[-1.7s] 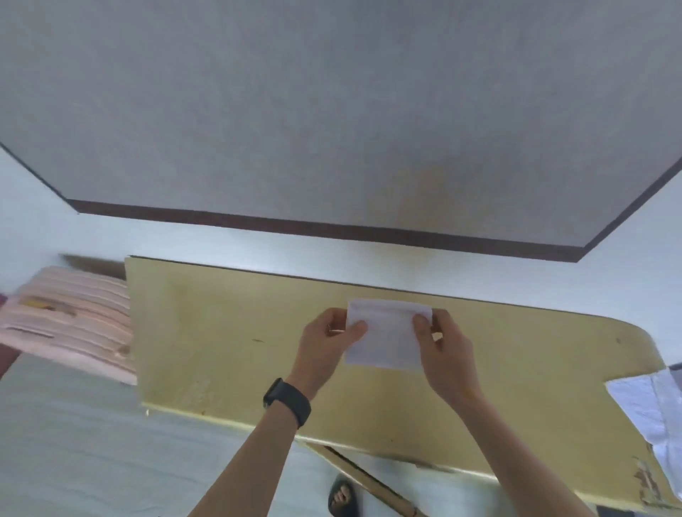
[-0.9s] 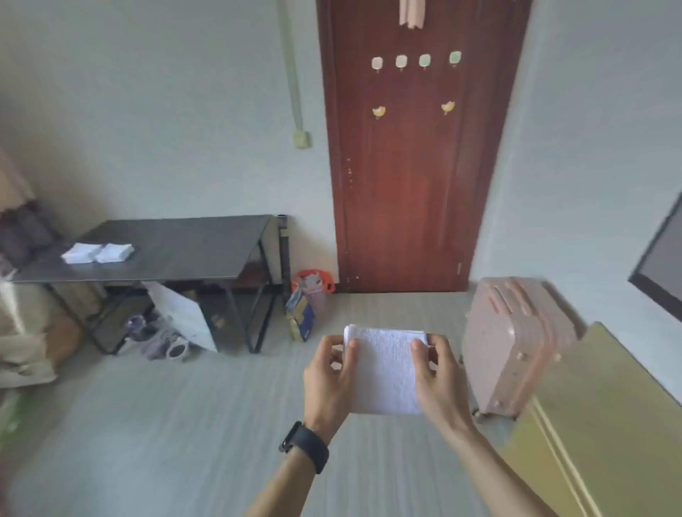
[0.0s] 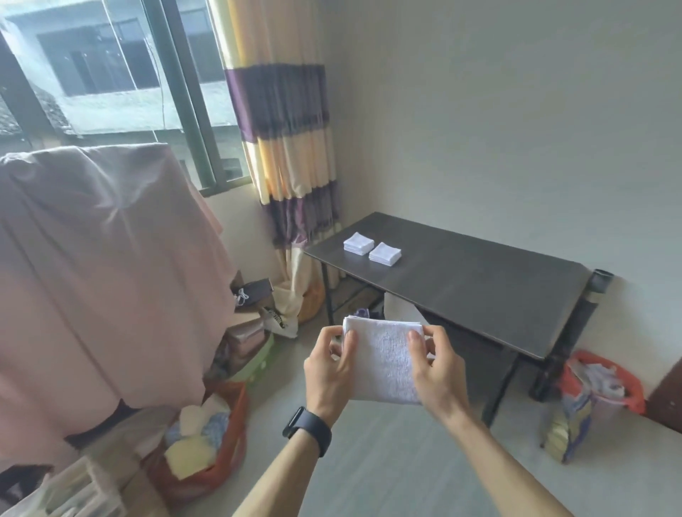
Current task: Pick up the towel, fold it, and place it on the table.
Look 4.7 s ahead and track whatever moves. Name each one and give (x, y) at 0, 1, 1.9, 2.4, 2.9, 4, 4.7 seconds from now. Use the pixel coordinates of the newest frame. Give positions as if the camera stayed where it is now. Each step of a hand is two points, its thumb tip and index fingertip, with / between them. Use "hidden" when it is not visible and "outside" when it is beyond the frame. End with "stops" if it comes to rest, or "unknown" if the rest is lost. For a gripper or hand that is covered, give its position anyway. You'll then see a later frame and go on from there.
white towel: (383, 360) (354, 257) (384, 248) (384, 247) (384, 252) hidden hidden
left hand: (352, 331)/(353, 342) (346, 246)/(345, 252) (377, 240)/(377, 244) (379, 242)/(379, 239) (383, 253)/(386, 247) (471, 254)/(485, 259) outside
right hand: (413, 334)/(413, 343) (369, 250)/(368, 253) (397, 246)/(396, 251) (395, 247)/(402, 250) (390, 252)/(399, 251) (455, 256)/(471, 259) outside

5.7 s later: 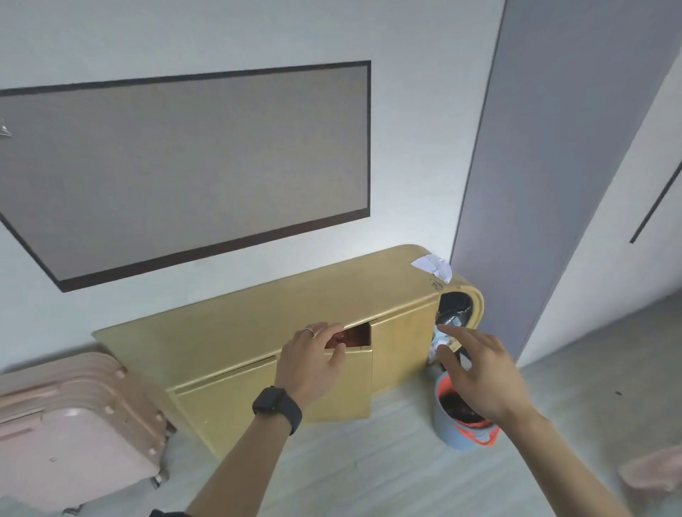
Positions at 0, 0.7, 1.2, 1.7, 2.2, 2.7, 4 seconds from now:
white towel: (434, 267) (434, 267) (434, 267) (433, 262) (397, 267) (365, 256) (321, 248)
left hand: (340, 345)/(343, 326) (382, 276)/(384, 269) (393, 275)/(391, 268) (392, 286)/(390, 280) (387, 260)/(387, 264) (365, 243)/(361, 246) (292, 238)/(294, 238)
right hand: (442, 351)/(438, 329) (425, 277)/(425, 275) (437, 268)/(443, 270) (439, 273)/(440, 277) (404, 254)/(398, 256) (370, 238)/(366, 241) (345, 225)/(345, 229)

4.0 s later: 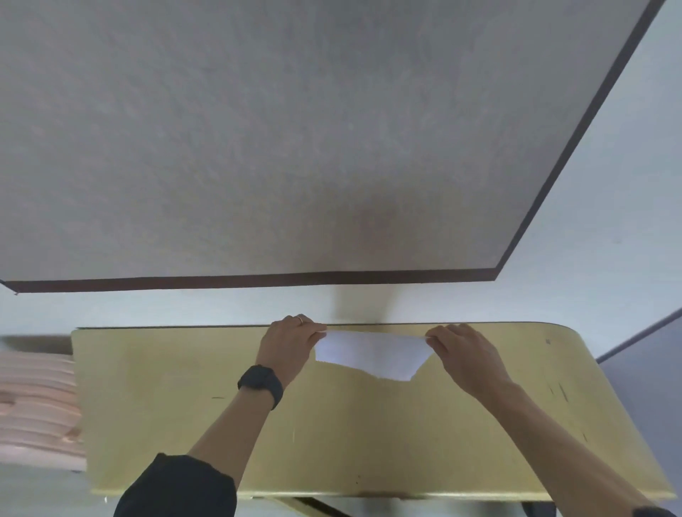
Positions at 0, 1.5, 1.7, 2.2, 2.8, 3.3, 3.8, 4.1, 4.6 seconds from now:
white towel: (373, 353) (365, 438) (364, 438) (362, 437) (362, 437) (361, 428) (358, 439) (359, 435) (359, 415)
left hand: (318, 332)/(322, 330) (316, 408)/(318, 403) (314, 407)/(317, 405) (315, 407)/(314, 402) (339, 438)/(334, 415) (341, 473)/(340, 457) (321, 505)/(343, 487) (335, 475)/(342, 473) (337, 391)/(336, 397)
right hand: (434, 335)/(430, 335) (409, 405)/(406, 403) (407, 404)/(404, 401) (407, 407)/(408, 401) (381, 441)/(394, 420) (357, 411)/(357, 392) (390, 494)/(377, 475) (389, 483)/(381, 475) (381, 391)/(381, 400)

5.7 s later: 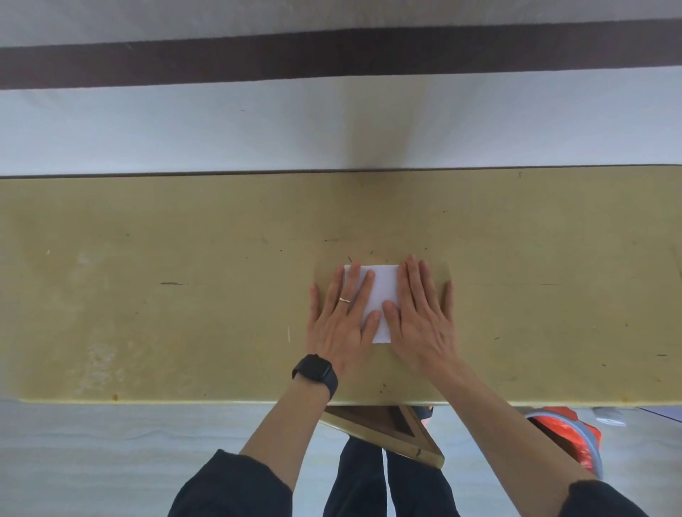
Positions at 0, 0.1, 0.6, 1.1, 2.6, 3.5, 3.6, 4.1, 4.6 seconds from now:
white towel: (378, 301) (379, 308) (379, 368) (377, 373) hidden hidden hidden hidden hidden
left hand: (373, 310)/(364, 272) (374, 317)/(364, 279) (351, 354)/(321, 343) (346, 362)/(329, 357) unknown
right hand: (393, 301)/(410, 265) (392, 311)/(411, 275) (398, 364)/(432, 350) (396, 356)/(402, 352) unknown

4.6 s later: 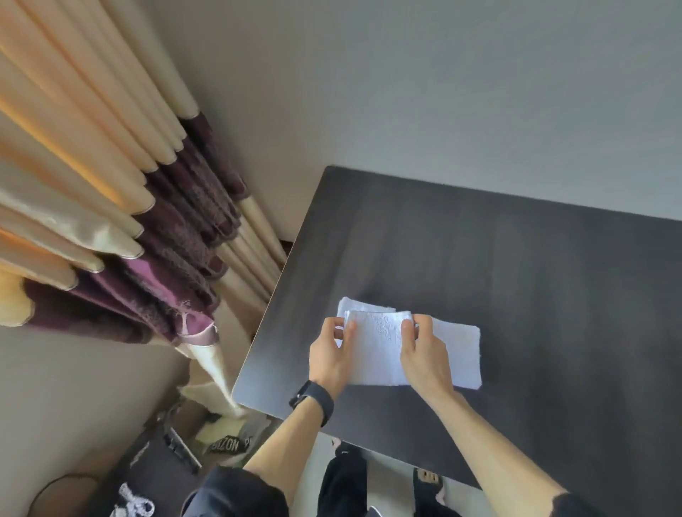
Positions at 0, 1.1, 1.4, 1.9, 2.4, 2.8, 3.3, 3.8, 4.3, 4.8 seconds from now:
white towel: (456, 352) (456, 352) (456, 352) (456, 352) (446, 351) (436, 347) (436, 344) (429, 314) (421, 217) (421, 185)
white towel: (378, 348) (361, 327) (360, 327) (362, 325) (365, 331) (377, 331) (376, 331) (374, 302) (374, 209) (378, 178)
stack of folded white towels: (360, 305) hidden hidden hidden (364, 337) (375, 337) (374, 338) (371, 311) (374, 220) (378, 193)
stack of folded white towels: (458, 357) (458, 357) (458, 357) (458, 357) (445, 357) (435, 353) (434, 351) (428, 322) (418, 227) (417, 198)
left hand: (349, 318)/(350, 327) (349, 319)/(336, 296) (356, 331)/(350, 301) (357, 328)/(353, 298) (353, 331)/(347, 312) (366, 330)/(361, 310) (367, 375)/(373, 331) (339, 335)/(376, 304) (358, 230)/(376, 209) (363, 198)/(379, 178)
right hand: (409, 320)/(407, 326) (386, 319)/(396, 318) (373, 325)/(383, 307) (370, 322)/(381, 305) (459, 359)/(480, 364) (447, 358)/(455, 355) (427, 384)/(455, 347) (430, 349)/(437, 316) (422, 242)/(427, 219) (421, 209)/(425, 188)

